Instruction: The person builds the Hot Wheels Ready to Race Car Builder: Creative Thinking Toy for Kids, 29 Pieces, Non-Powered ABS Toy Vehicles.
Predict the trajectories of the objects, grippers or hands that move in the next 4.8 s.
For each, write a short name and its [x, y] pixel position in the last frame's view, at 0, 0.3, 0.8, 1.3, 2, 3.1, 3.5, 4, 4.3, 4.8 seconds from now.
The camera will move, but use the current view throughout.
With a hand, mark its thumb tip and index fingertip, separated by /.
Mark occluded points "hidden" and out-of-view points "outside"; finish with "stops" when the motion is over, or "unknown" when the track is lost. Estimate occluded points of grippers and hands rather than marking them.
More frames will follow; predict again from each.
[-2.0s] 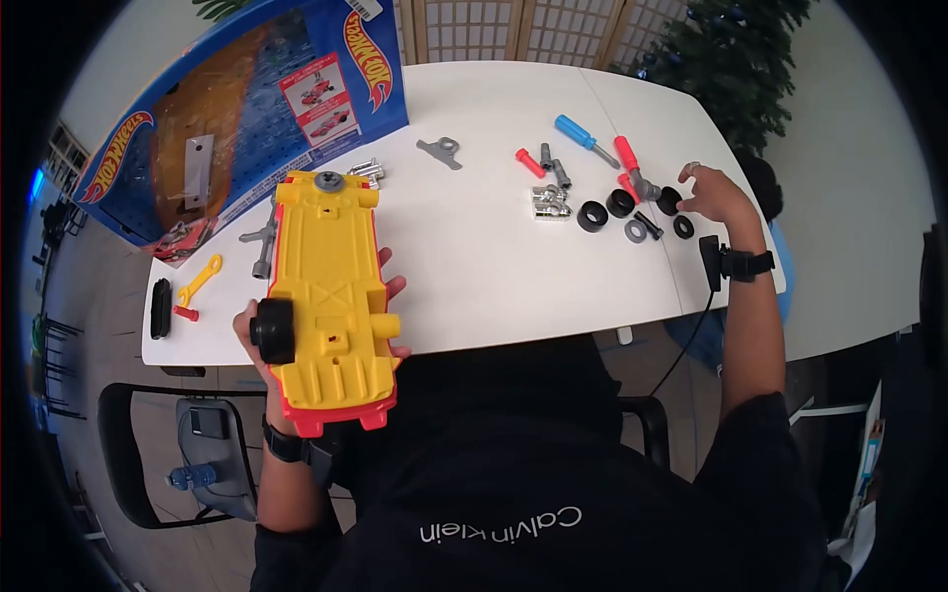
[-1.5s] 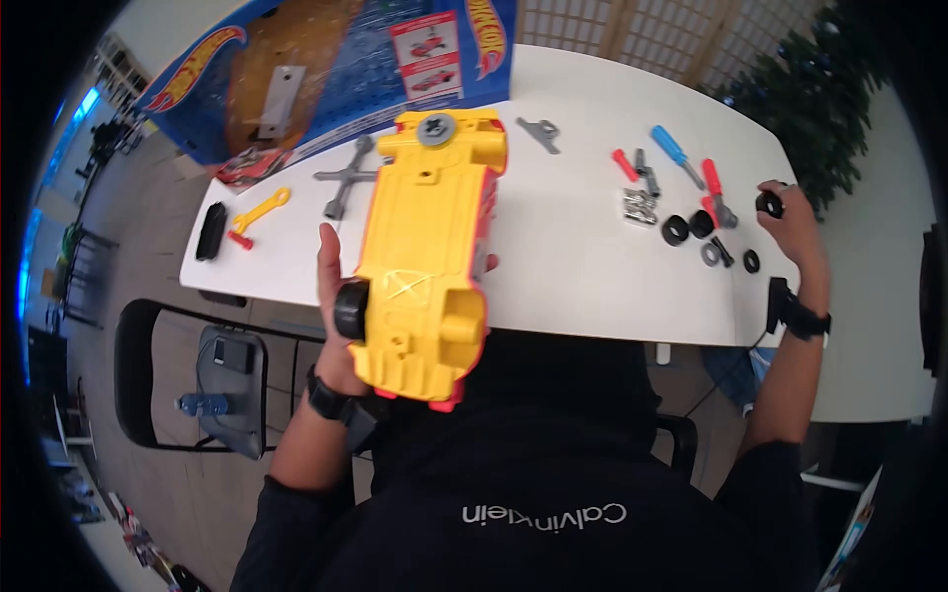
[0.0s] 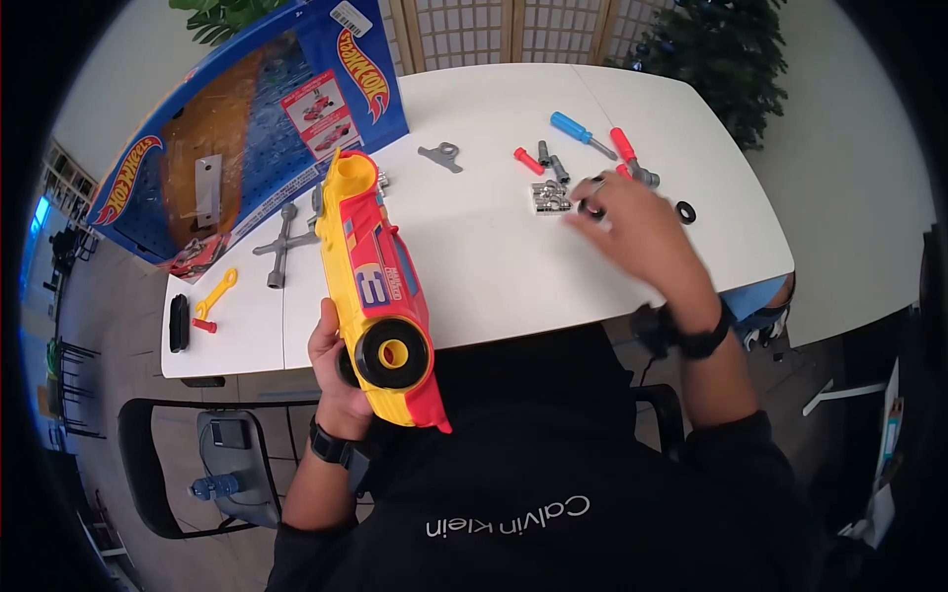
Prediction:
red and yellow toy car body: [373, 284] [364, 289] [220, 305] [365, 280] [368, 266] [382, 267] [391, 274] [391, 277] [395, 281] [468, 340]
black toy wheel: [393, 354] [364, 352] [196, 356] [381, 320] [394, 304] [435, 310] [430, 312] [427, 319] [397, 321] [413, 420]
thin black ring: [686, 212] [686, 209] [686, 205] [383, 328] [397, 300] [442, 306] [431, 306] [430, 313] hidden hidden
gray wide-head screw: [318, 198] [316, 198] [311, 199] [307, 199] [304, 207] [301, 215] [321, 217] [326, 214] [330, 214] [493, 255]
yellow plastic bracket: hidden hidden hidden hidden hidden [303, 189] [323, 199] [329, 197] [322, 197] [310, 198]
left hand: [324, 296]/[381, 272] [326, 302]/[378, 269] [192, 333]/[248, 258] [307, 276]/[374, 261] [352, 293]/[382, 253] [401, 318]/[384, 261] [398, 307]/[401, 259] [394, 307]/[401, 262] [370, 305]/[398, 266] [411, 337]/[447, 347]
right hand: [573, 220]/[580, 196] [624, 196]/[612, 163] [681, 225]/[685, 193] [432, 357]/[369, 282] [413, 411]/[360, 322] [436, 344]/[468, 297] [454, 325]/[427, 276] [458, 327]/[422, 291] [438, 368]/[385, 306] [473, 433]/[419, 455]

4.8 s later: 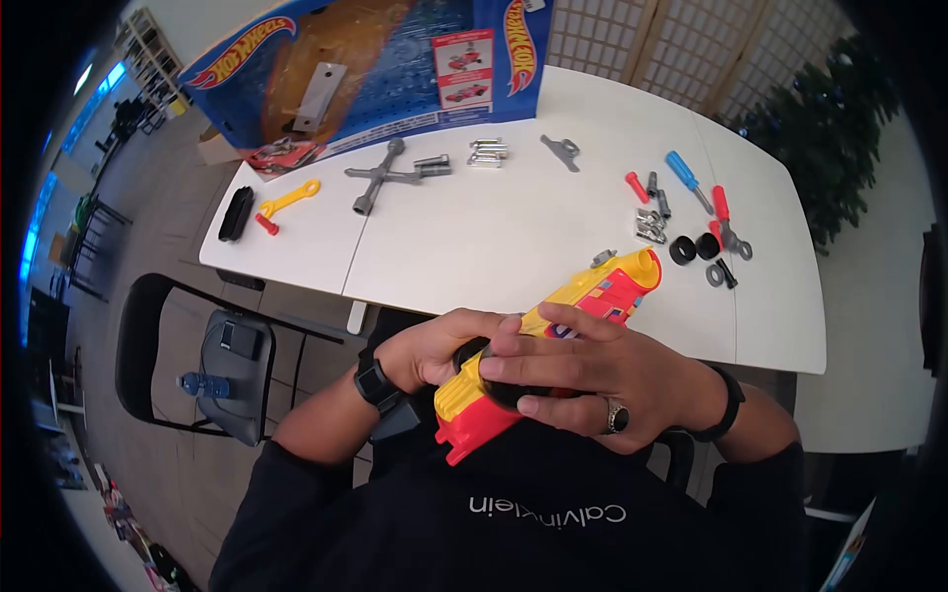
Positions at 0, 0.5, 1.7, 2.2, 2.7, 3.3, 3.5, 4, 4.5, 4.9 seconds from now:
red and yellow toy car body: [551, 329] [484, 243] [479, 267] [455, 247] [476, 273] [492, 284] [463, 270] [309, 242] [374, 218] [389, 178]
black toy wheel: [511, 385] [517, 302] [504, 321] [507, 316] [506, 338] [502, 347] [454, 319] [288, 302] [367, 189] [435, 147]
thin black ring: hidden hidden [516, 317] [521, 314] [496, 316] [466, 318] [456, 319] [286, 302] [367, 180] [378, 197]
gray wide-head screw: [601, 259] [443, 151] [437, 175] [379, 159] [429, 172] [460, 180] hidden hidden hidden [304, 136]
yellow plastic bracket: [461, 137] [450, 132] [446, 159] [385, 134] [438, 152] hidden hidden hidden hidden [306, 119]
left hand: [500, 306]/[526, 328] [469, 286]/[494, 230] [470, 308]/[489, 250] [478, 323]/[461, 234] [476, 331]/[486, 252] [462, 326]/[501, 266] [391, 307]/[458, 267] [251, 239]/[340, 200] [324, 212]/[365, 190] [349, 179]/[390, 159]
right hand: [556, 414]/[518, 420] [541, 344]/[501, 298] [545, 340]/[505, 295] [525, 339]/[519, 281] [549, 335]/[511, 323] [546, 364]/[510, 352] [512, 384]/[459, 360] [651, 227]/[658, 209] [686, 229]/[699, 215] [670, 215]/[675, 195]

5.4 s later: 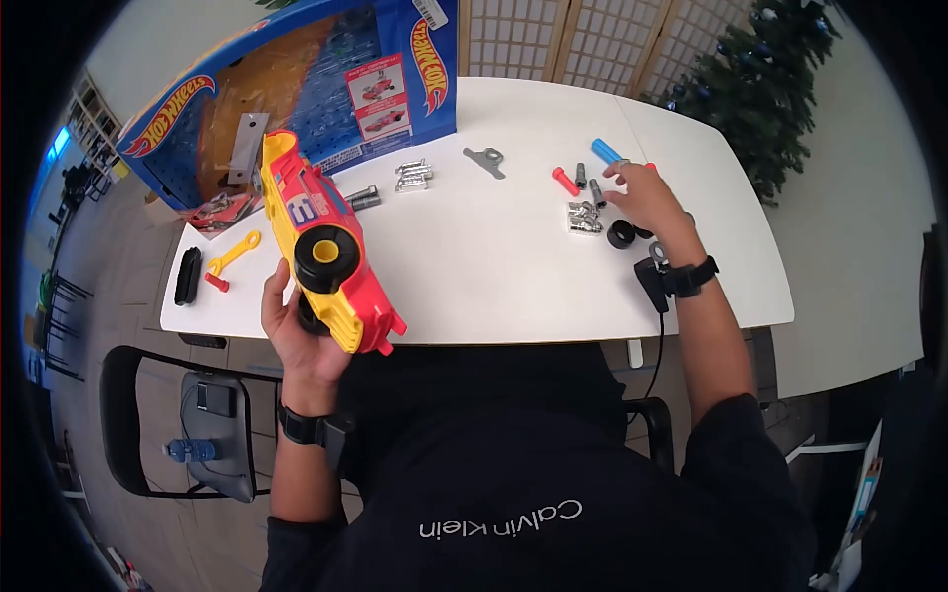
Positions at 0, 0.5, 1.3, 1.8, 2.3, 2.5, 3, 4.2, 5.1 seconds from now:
red and yellow toy car body: [323, 240] [242, 260] [339, 250] [395, 265] hidden hidden hidden [395, 270] [369, 252]
black toy wheel: [326, 258] [229, 307] [359, 280] [432, 304] hidden hidden hidden [447, 323] [453, 308]
thin black ring: [326, 250] [226, 306] [361, 274] [439, 299] hidden hidden hidden hidden hidden
black toy bolt: [664, 240] [664, 240] [644, 194] [468, 288] [469, 305] [481, 309] [466, 307] [474, 320] hidden
yellow plastic bracket: hidden hidden hidden [329, 176] hidden hidden hidden [336, 175] [302, 172]
left hand: [275, 261]/[321, 233] [218, 289]/[266, 219] [320, 297]/[343, 246] [397, 313]/[411, 256] unknown
right hand: [608, 190]/[611, 172] [699, 182]/[707, 175] [656, 206]/[649, 177] [497, 289]/[473, 265] [465, 314]/[463, 277] [481, 295]/[483, 272] [457, 327]/[467, 275] [464, 337]/[467, 298] [462, 299]/[469, 291]

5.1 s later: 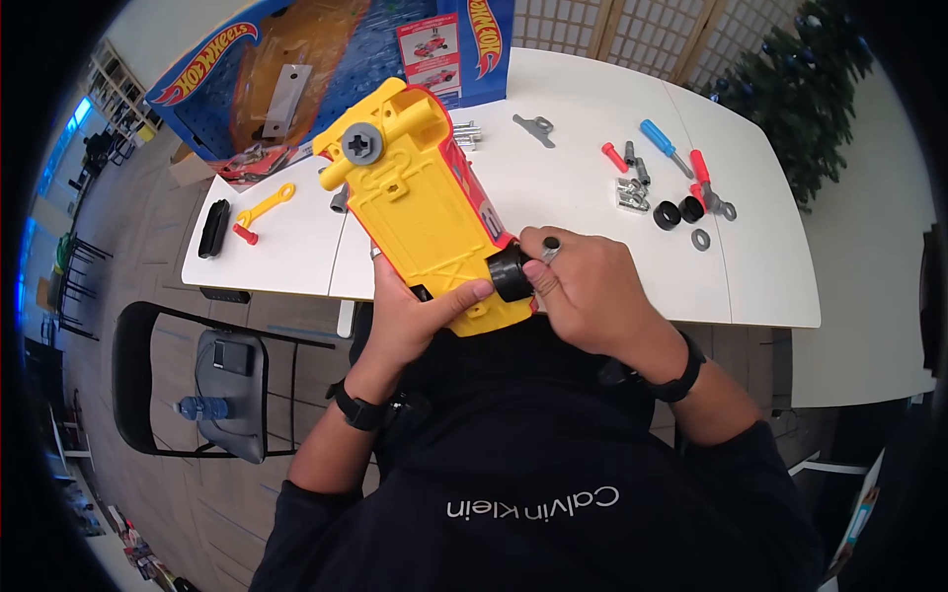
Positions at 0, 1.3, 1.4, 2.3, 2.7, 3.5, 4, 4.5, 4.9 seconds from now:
red and yellow toy car body: [425, 207] [490, 245] [493, 241] [473, 279] [498, 305] [527, 333] [534, 338] [541, 333] [533, 327]
black toy wheel: [511, 272] [564, 256] [578, 251] [552, 324] [571, 364] [597, 387] [591, 395] [596, 390] [590, 384]
gray wide-head screw: [361, 144] [421, 168] [424, 171] [417, 205] [468, 224] [530, 243] [522, 253] hidden hidden
yellow plastic bracket: [357, 118] [410, 155] [413, 153] [409, 182] [462, 199] [497, 216] [487, 221] [492, 213] [485, 209]
left hand: [485, 280]/[446, 219] [446, 226]/[461, 210] [437, 222]/[455, 210] [399, 209]/[430, 199] [444, 224]/[473, 218] [480, 239]/[502, 228] [486, 217]/[516, 219] [492, 215]/[513, 213] [476, 217]/[503, 219]
right hand: [523, 264]/[529, 257] [551, 291]/[560, 241] [567, 275]/[568, 236] [550, 352]/[574, 313] [565, 308]/[590, 276] [523, 254]/[546, 215] [530, 266]/[537, 228] [545, 258]/[524, 207] [538, 273]/[518, 236]

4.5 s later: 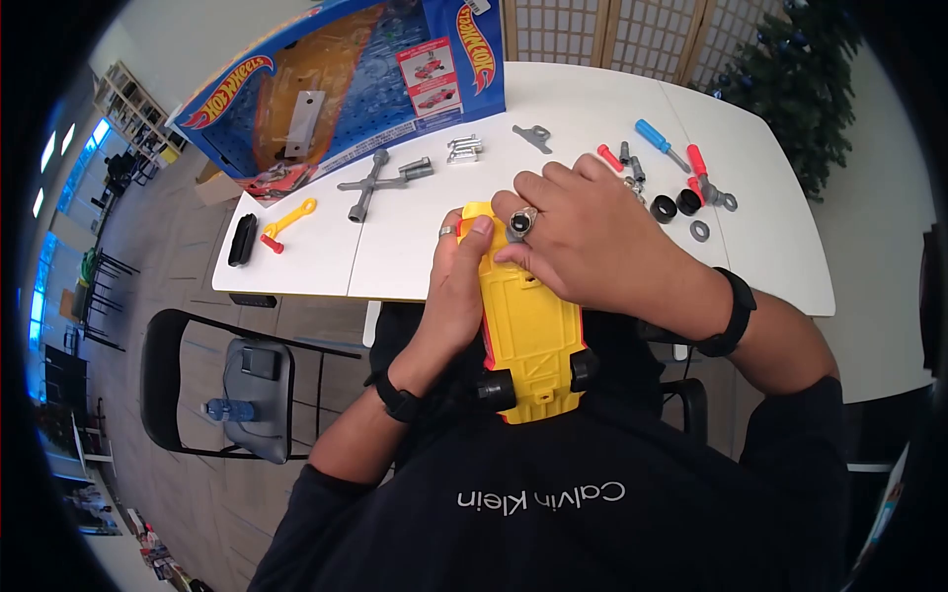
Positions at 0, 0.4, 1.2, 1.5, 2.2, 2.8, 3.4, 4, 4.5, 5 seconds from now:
red and yellow toy car body: [527, 315] [523, 312] [526, 317] [521, 316] [512, 266] [518, 242] [518, 236] [516, 231] [521, 233] [525, 227]
black toy wheel: [582, 369] [579, 365] [581, 370] [578, 367] [567, 281] hidden hidden hidden hidden [580, 207]
gray wide-head screw: hidden hidden hidden [506, 233] [479, 189] [468, 190] [457, 191] [459, 186] [460, 181] [499, 142]
yellow plastic bracket: [478, 210] [474, 208] [474, 213] [464, 215] [450, 187] [438, 198] [442, 198] [433, 194] [442, 185] [409, 172]
left hand: [475, 211]/[500, 210] [464, 215]/[493, 217] [474, 219]/[493, 215] [472, 219]/[488, 213] [455, 183]/[467, 177] [444, 193]/[447, 190] [435, 200]/[446, 189] [458, 202]/[446, 188] [426, 177]/[437, 181] [403, 174]/[398, 172]
right hand: [522, 245]/[500, 201] [517, 258]/[494, 226] [528, 244]/[514, 214] [508, 263]/[491, 235] [481, 200]/[476, 169] [466, 187]/[453, 175] [460, 203]/[445, 173] [472, 185]/[448, 180] [469, 194]/[452, 180] [491, 163]/[489, 144]

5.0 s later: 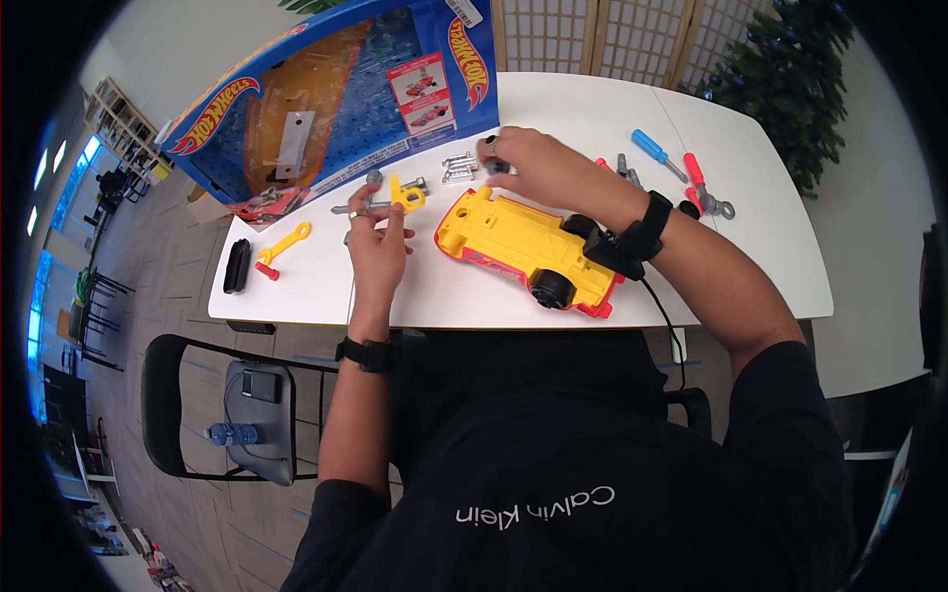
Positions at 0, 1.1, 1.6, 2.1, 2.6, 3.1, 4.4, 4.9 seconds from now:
red and yellow toy car body: [526, 250] [532, 247] [536, 250] [529, 261] [545, 234] [551, 262] [513, 274] [512, 278]
black toy wheel: [581, 228] [580, 221] [580, 210] [558, 210] [531, 158] [533, 187] [458, 228] [464, 234]
gray wide-head screw: [496, 163] [522, 166] [522, 166] [522, 166] hidden hidden hidden hidden
yellow plastic bracket: [404, 195] [423, 217] stops
black toy wheel: hidden [662, 221] [645, 258] [647, 267] [550, 324] [543, 363] [557, 353] [534, 337]
gray washer ring: [701, 244] [701, 244] [701, 244] [701, 244] [701, 244] hidden [552, 328] [547, 338]
left hand: [399, 199]/[393, 197] [470, 264]/[438, 227] [455, 246]/[446, 239] [453, 270]/[461, 253] [491, 303]/[514, 258] [483, 354]/[516, 291] [518, 358]/[524, 288] [500, 356]/[525, 294]
right hand: [489, 186]/[486, 165] [667, 231]/[665, 202] [639, 271]/[652, 236] [647, 284]/[655, 245] [555, 363]/[548, 308] [673, 218]/[672, 193] [568, 356]/[552, 303] [578, 336]/[541, 318]

